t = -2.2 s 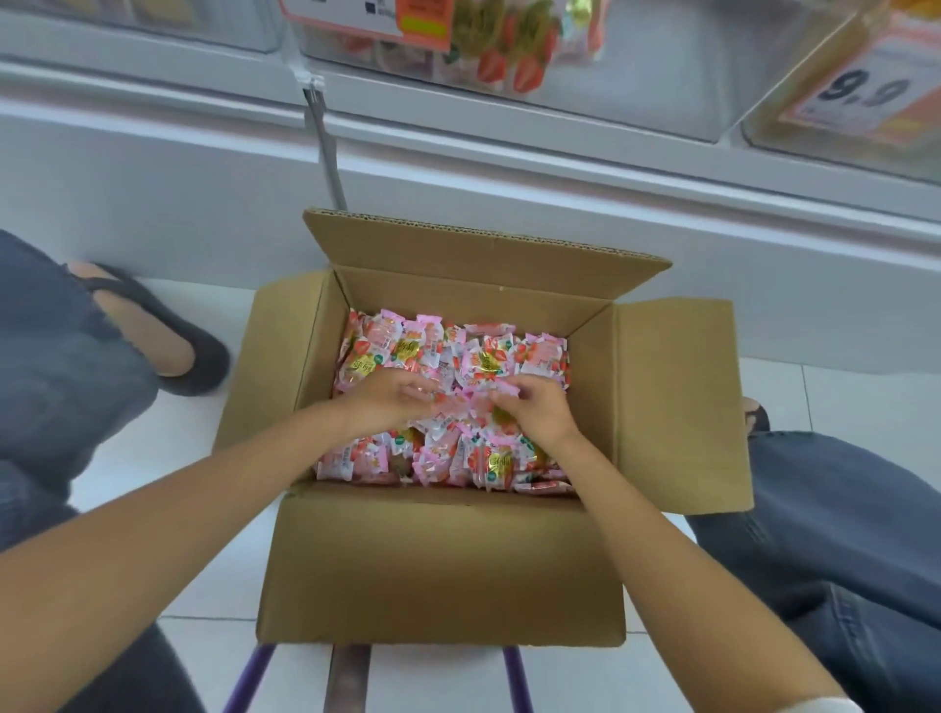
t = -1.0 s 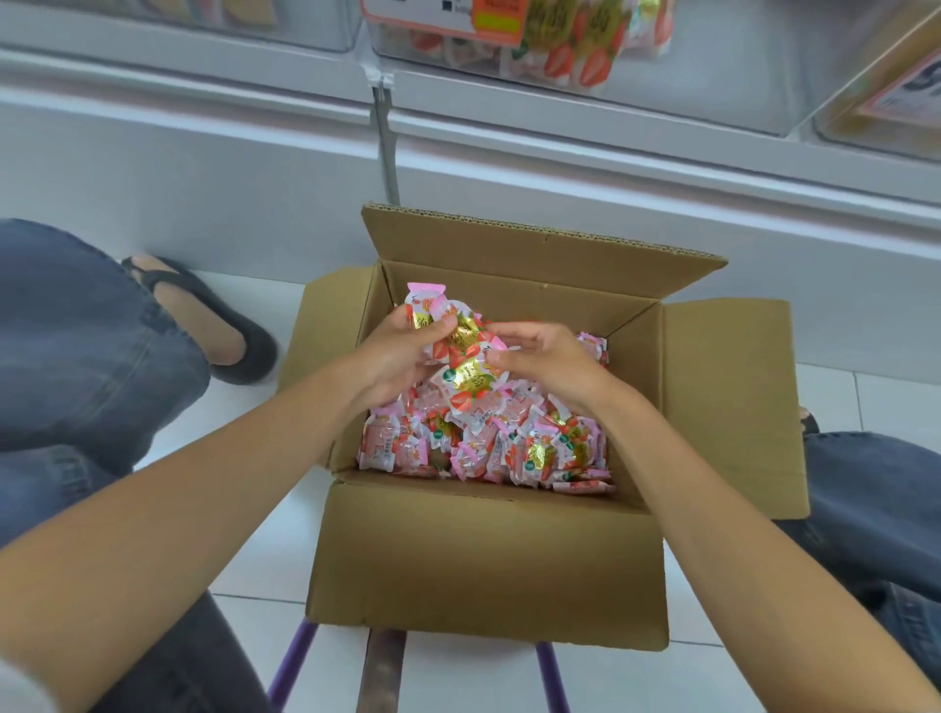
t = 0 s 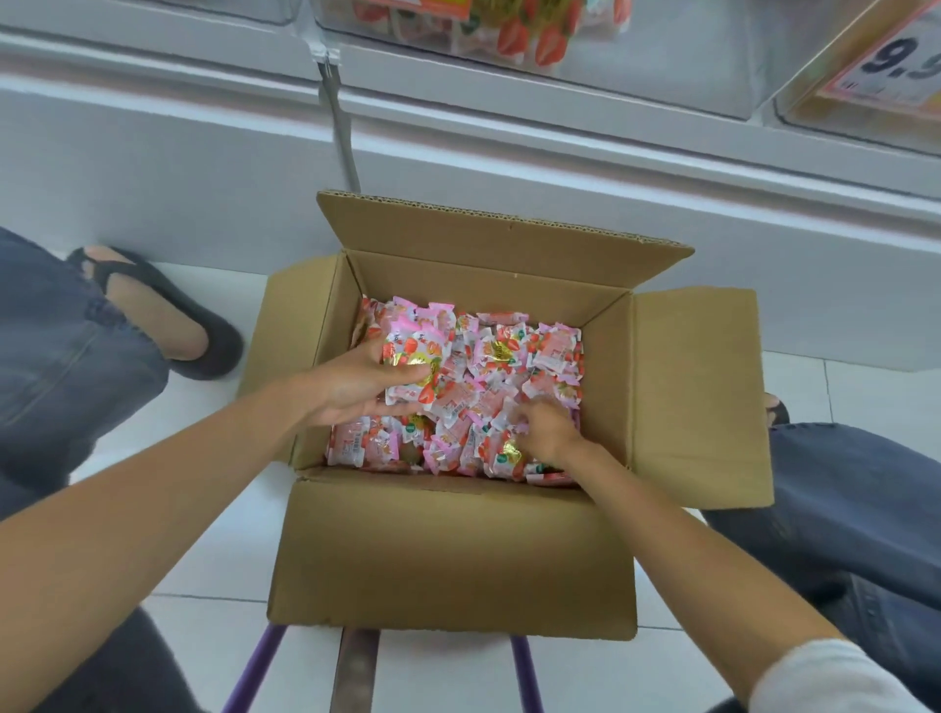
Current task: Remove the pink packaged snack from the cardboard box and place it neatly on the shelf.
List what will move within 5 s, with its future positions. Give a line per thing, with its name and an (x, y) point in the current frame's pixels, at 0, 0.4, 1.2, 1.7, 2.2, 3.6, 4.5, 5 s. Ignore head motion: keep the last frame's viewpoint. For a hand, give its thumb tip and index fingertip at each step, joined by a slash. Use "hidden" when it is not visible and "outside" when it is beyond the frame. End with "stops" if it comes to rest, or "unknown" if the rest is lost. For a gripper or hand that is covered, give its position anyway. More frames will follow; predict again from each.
bunch of pink snack packets: (412, 365) (421, 371) (489, 225) outside outside outside (611, 22) (603, 39)
left hand: (435, 372)/(405, 334) (442, 388)/(411, 343) (513, 285)/(529, 212) outside outside outside outside outside
right hand: (523, 439)/(512, 420) (528, 435)/(516, 435) (496, 234)/(486, 159) outside outside outside (587, 37)/(584, 5) (612, 16)/outside

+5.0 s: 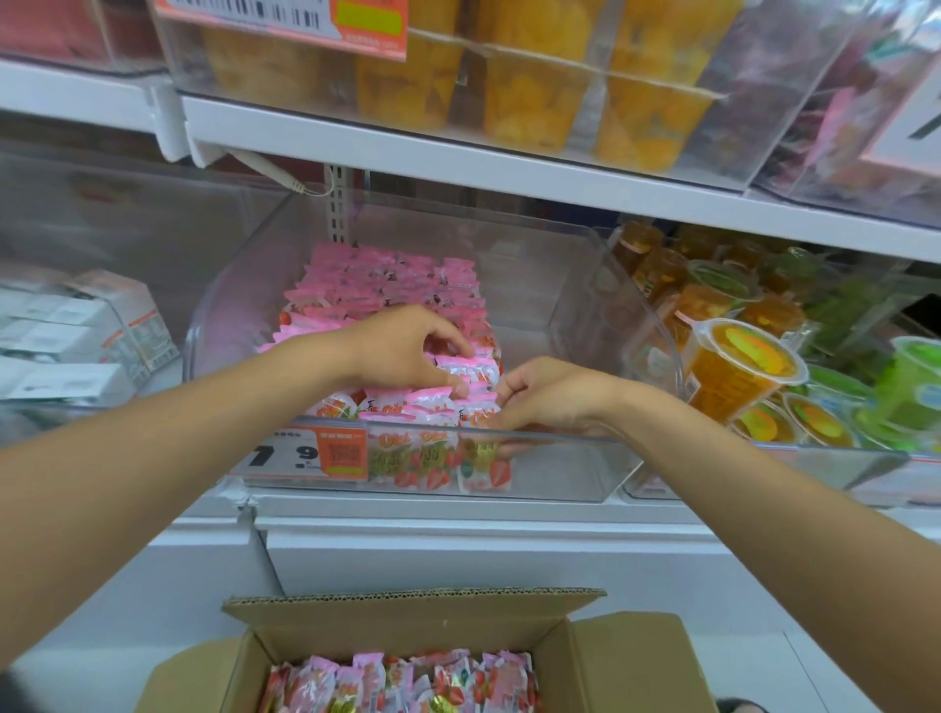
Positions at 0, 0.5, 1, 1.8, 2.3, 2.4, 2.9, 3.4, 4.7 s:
bunch of pink snack packets: hidden hidden hidden outside outside outside outside outside (362, 681)
left hand: (470, 392)/(478, 358) (488, 391)/(479, 390) outside outside outside outside outside outside (397, 707)/(384, 665)
right hand: (482, 446)/(486, 426) (510, 393)/(524, 392) outside/(462, 706) outside outside outside outside/(401, 707) outside (418, 676)/(392, 699)

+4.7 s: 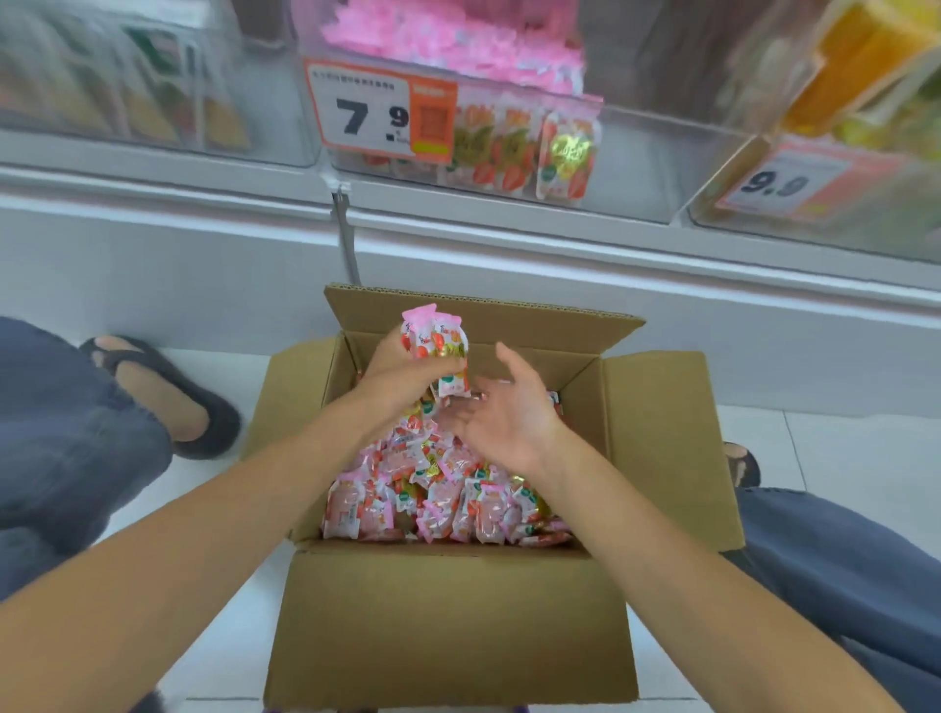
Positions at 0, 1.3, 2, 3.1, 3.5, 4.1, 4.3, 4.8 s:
bunch of pink snack packets: (438, 350) (607, 143) (619, 65) (600, 91) (587, 100) (555, 90) (548, 83) (554, 82)
left hand: (466, 367)/(454, 344) (594, 256)/(589, 93) (564, 95)/(567, 84) (564, 71)/(592, 56) (567, 65)/(581, 59) (573, 72)/(586, 61) (559, 80)/(582, 64) (580, 58)/(581, 60)
right hand: (483, 348)/(458, 375) (601, 167)/(580, 122) (610, 68)/(597, 43) (563, 106)/(604, 72) (595, 115)/(578, 109) (581, 98)/(602, 78) (557, 123)/(550, 105) (569, 133)/(579, 122)

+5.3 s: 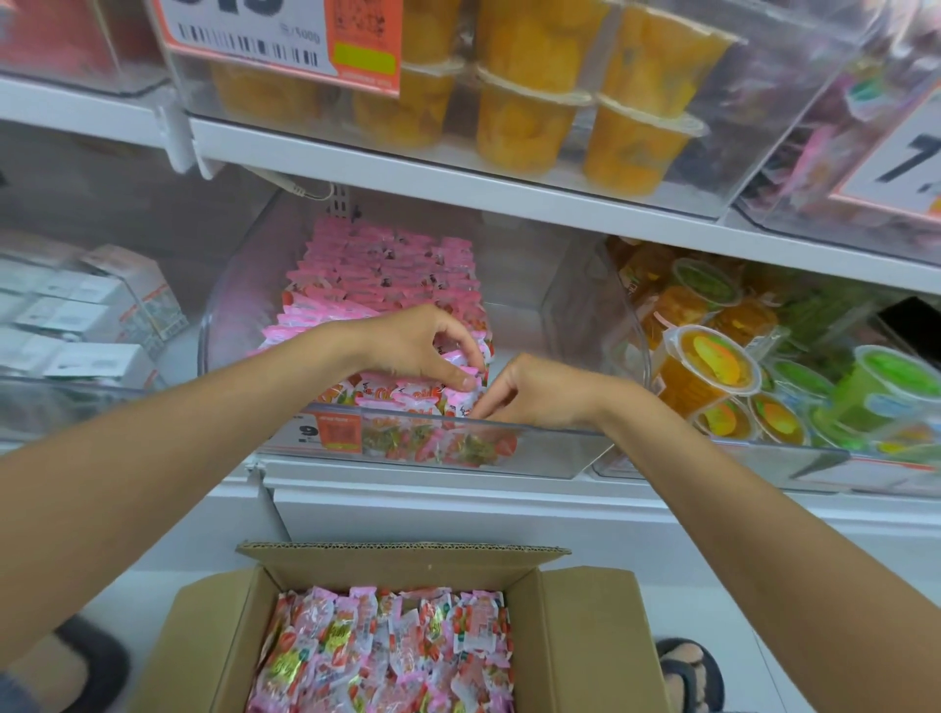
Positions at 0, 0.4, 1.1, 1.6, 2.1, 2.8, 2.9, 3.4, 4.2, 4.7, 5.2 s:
bunch of pink snack packets: hidden hidden hidden hidden hidden hidden hidden hidden hidden (379, 673) (339, 660)
left hand: (472, 383)/(477, 372) (476, 384)/(485, 368) (473, 388)/(492, 344) (474, 382)/(487, 341) (472, 402)/(487, 345) (470, 374)/(484, 363) (463, 388)/(474, 357) (464, 408)/(462, 413) outside (385, 695)/(352, 661) (349, 685)/(346, 655)
right hand: (475, 425)/(465, 427) (492, 424)/(502, 434) (489, 429)/(522, 409) (469, 443)/(491, 425) (470, 428)/(486, 429) (483, 417)/(473, 381) (479, 414)/(476, 371) (489, 408)/(491, 387) (468, 709)/(453, 660) (423, 675)/(423, 667) (446, 626)/(444, 629)

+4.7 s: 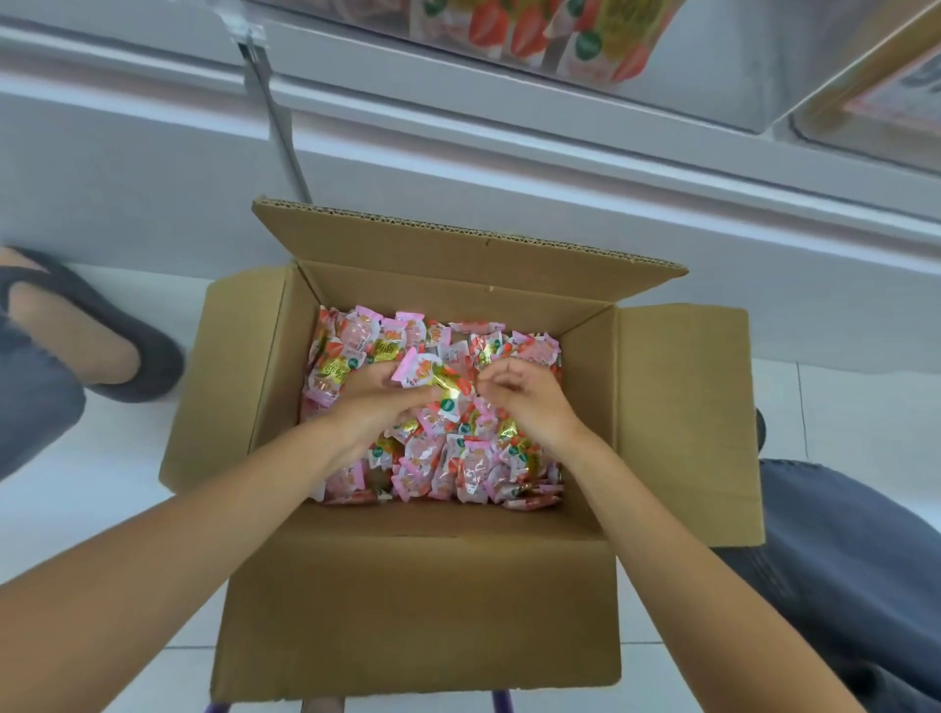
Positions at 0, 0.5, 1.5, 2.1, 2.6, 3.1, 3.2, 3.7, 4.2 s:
bunch of pink snack packets: (434, 381) (392, 365) (375, 358) (375, 377) (397, 387) (374, 383) (375, 385) (455, 330) (606, 60)
left hand: (442, 396)/(404, 370) (403, 387)/(398, 363) (412, 370)/(376, 348) (373, 393)/(360, 353) (405, 399)/(374, 361) (385, 394)/(358, 360) (385, 395)/(367, 359) (458, 307)/(480, 312) (627, 289)/(703, 164)
right hand: (480, 386)/(479, 381) (504, 350)/(499, 354) (435, 381)/(439, 385) (425, 419)/(427, 422) (434, 415)/(453, 396) (417, 431)/(444, 397) (427, 420)/(440, 405) (472, 317)/(467, 311) (651, 54)/outside

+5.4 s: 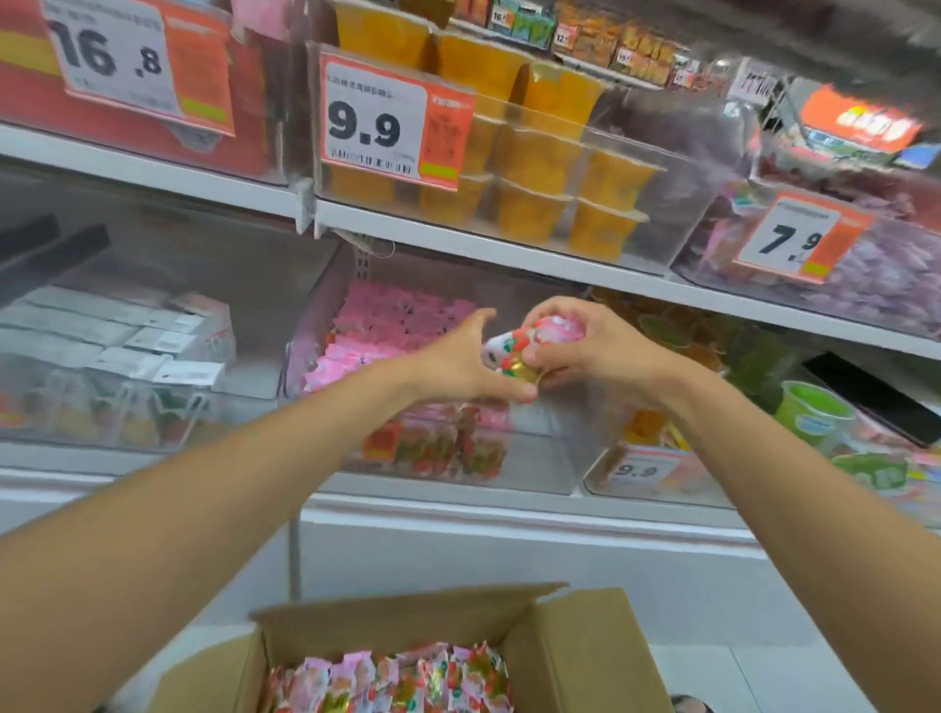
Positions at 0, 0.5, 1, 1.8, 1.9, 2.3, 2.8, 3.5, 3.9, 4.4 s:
bunch of pink snack packets: (529, 348) (500, 333) stops
left hand: (532, 391)/(495, 311) (467, 355)/(444, 313) (462, 350)/(442, 314) (457, 346)/(442, 314) (456, 345)/(442, 314) (457, 347)/(442, 315) (456, 348)/(442, 314) (456, 347)/(441, 315) (456, 348)/(442, 315) (461, 363)/(438, 327)
right hand: (523, 364)/(523, 336) (496, 349)/(498, 330) (488, 337)/(488, 305) (485, 366)/(498, 345) (483, 351)/(507, 335) (480, 360)/(487, 346) (481, 356)/(503, 340) (484, 365)/(498, 349) (484, 365)/(494, 361) (494, 335)/(493, 362)

